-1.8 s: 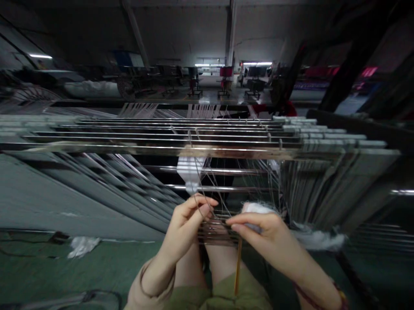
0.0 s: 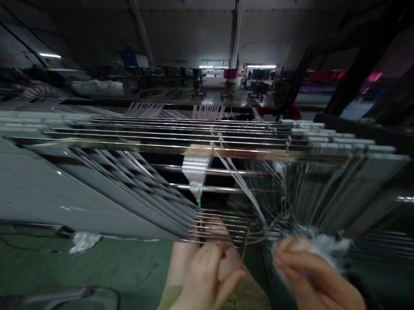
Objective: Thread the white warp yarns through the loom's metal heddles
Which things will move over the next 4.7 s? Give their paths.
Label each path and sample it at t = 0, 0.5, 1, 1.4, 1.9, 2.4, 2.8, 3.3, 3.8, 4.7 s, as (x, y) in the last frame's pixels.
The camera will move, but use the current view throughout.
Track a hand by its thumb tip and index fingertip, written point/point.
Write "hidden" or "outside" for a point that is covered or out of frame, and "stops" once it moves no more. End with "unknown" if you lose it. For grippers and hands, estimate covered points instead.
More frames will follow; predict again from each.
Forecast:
flat wooden stick: (245, 250) (237, 261) (184, 254) (259, 267) stops
bundle of white warp yarns: hidden hidden (310, 259) (329, 249) (317, 243) (322, 244) (312, 240) (320, 246) (308, 243) (310, 242)
left hand: (233, 265)/(226, 253) (227, 268)/(221, 307) (193, 269)/(189, 297) (240, 250)/(241, 258) (221, 195)/(220, 188) (216, 201)/(220, 199) (223, 213)/(222, 215) (209, 204)/(209, 191) (218, 216)/(225, 215) (214, 204)/(221, 196)

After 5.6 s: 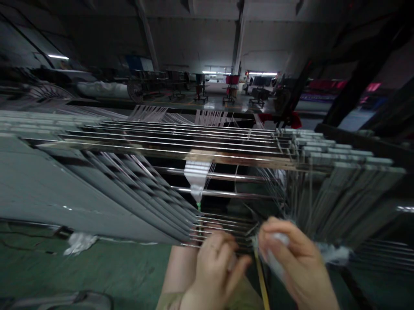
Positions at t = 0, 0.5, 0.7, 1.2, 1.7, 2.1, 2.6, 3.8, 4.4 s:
flat wooden stick: (261, 280) (243, 280) (215, 270) (189, 229) (232, 238) (232, 238) (232, 238) (189, 228) (229, 236)
bundle of white warp yarns: (323, 253) (302, 249) (295, 248) (280, 246) (320, 257) (293, 248) (301, 250) (310, 253) (309, 254)
bunch of thin metal heddles: hidden hidden hidden (139, 183) (191, 185) (189, 184) (178, 184) (151, 175) (180, 186)
left hand: (245, 259)/(243, 249) (229, 287)/outside (206, 289)/outside (186, 246)/(186, 258) (227, 253)/(229, 268) (223, 227)/(224, 230) (217, 226)/(217, 229) (184, 250)/(178, 269) (228, 259)/(230, 266)

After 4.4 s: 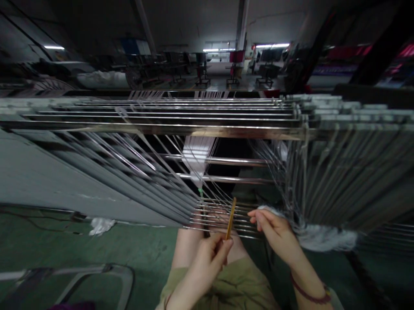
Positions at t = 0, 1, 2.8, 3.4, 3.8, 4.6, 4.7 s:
flat wooden stick: (230, 220) hidden (251, 232) stops
bundle of white warp yarns: (314, 238) (307, 234) (329, 234) (331, 236) (330, 236) (325, 236) (323, 236)
bunch of thin metal heddles: (178, 172) (222, 174) (221, 177) (218, 180) stops
left hand: (229, 242)/(230, 248) (229, 199)/(252, 189) (214, 186)/(213, 176) (217, 192)/(221, 186) (212, 184)/(220, 180) (216, 189)/(218, 189) (218, 191)/(221, 190)
right hand: (257, 214)/(248, 217) (250, 177)/(244, 172) (245, 176)/(244, 178) (240, 180)/(237, 181) (241, 185)/(233, 184) (248, 205)/(242, 203) (242, 196)/(234, 194)

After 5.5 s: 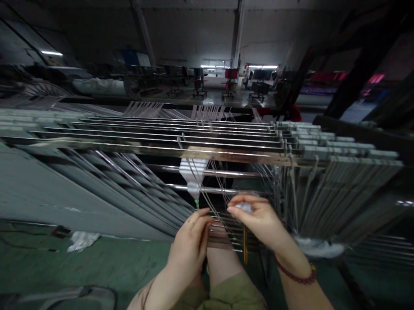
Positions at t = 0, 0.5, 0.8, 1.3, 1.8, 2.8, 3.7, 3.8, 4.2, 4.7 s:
bundle of white warp yarns: (310, 247) (307, 248) (288, 244) (290, 242) (282, 232) (286, 236) (299, 246) (304, 247) (314, 250) (314, 248)
bunch of thin metal heddles: (208, 191) (211, 189) (209, 190) (208, 184) (205, 188) (203, 189) (214, 187) (218, 188) (213, 192) (211, 191)
left hand: (210, 226)/(214, 219) (227, 245)/(233, 234) (209, 220)/(205, 203) (215, 196)/(219, 190) (206, 197)/(206, 195) (216, 212)/(221, 216) (206, 203)/(209, 196) (205, 202)/(205, 191) (216, 196)/(218, 194) (207, 197)/(200, 191)
right hand: (231, 207)/(230, 206) (244, 206)/(236, 204) (234, 198)/(226, 193) (232, 195)/(224, 190) (220, 188)/(215, 189) (219, 193)/(214, 194) (235, 199)/(232, 196) (241, 209)/(235, 202) (240, 216)/(233, 212) (239, 216)/(231, 213)

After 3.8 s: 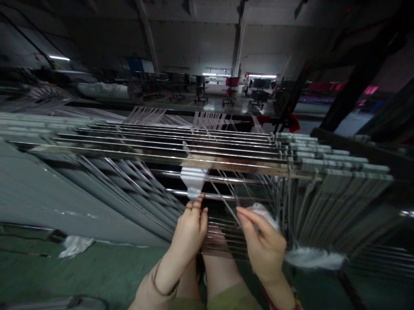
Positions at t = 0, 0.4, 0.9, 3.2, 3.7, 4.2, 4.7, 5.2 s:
flat wooden stick: (250, 256) (250, 256) (250, 256) (175, 263) (208, 269) (261, 278) stops
bundle of white warp yarns: (304, 257) (315, 260) (314, 258) hidden (315, 262) (320, 258) (322, 260) (325, 257)
bunch of thin metal heddles: (219, 195) (213, 198) (211, 197) (257, 197) hidden hidden hidden hidden
bunch of thin metal heddles: hidden hidden hidden hidden hidden (214, 190) (210, 197) (208, 197)
left hand: (205, 209)/(206, 197) (216, 203)/(219, 201) (208, 203)/(200, 197) (173, 291)/outside unknown
right hand: (241, 216)/(236, 209) (241, 223)/(233, 219) (240, 224)/(231, 220) unknown

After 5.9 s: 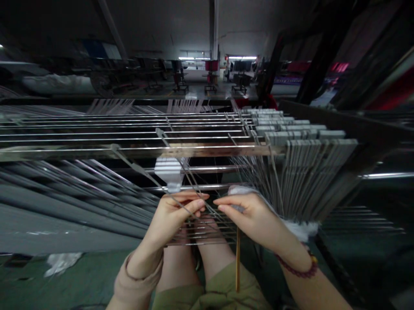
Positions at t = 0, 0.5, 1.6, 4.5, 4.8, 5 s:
flat wooden stick: (237, 260) (237, 260) (237, 260) (183, 258) (156, 255) (209, 252)
bundle of white warp yarns: (294, 229) (284, 229) (265, 230) hidden hidden (269, 234)
bunch of thin metal heddles: (184, 191) (186, 191) (204, 185) (252, 179) hidden hidden
left hand: (206, 201)/(209, 198) (202, 202)/(205, 200) (193, 207)/(202, 202) (181, 282)/(183, 302) (161, 278)/(161, 296) (208, 275)/(210, 291)
right hand: (221, 206)/(211, 204) (213, 203)/(205, 205) (208, 228)/(196, 238) unknown

